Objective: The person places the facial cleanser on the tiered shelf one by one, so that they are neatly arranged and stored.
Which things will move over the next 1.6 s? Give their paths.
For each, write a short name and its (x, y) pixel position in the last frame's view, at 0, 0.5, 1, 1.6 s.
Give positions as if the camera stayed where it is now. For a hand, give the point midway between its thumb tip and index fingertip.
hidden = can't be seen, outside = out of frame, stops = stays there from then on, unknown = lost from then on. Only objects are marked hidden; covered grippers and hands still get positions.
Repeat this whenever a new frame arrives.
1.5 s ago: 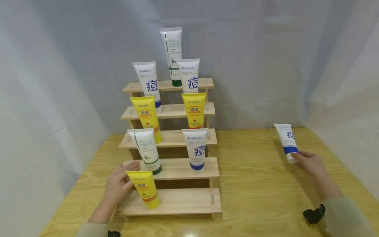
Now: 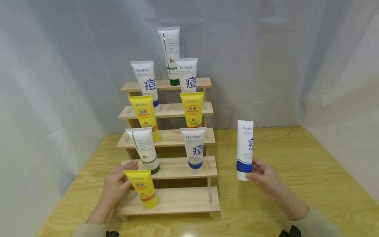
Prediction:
white facial cleanser tube with blue band: (245, 150) (228, 163) (209, 176) hidden
right hand: (238, 165) (220, 175) (202, 185) unknown

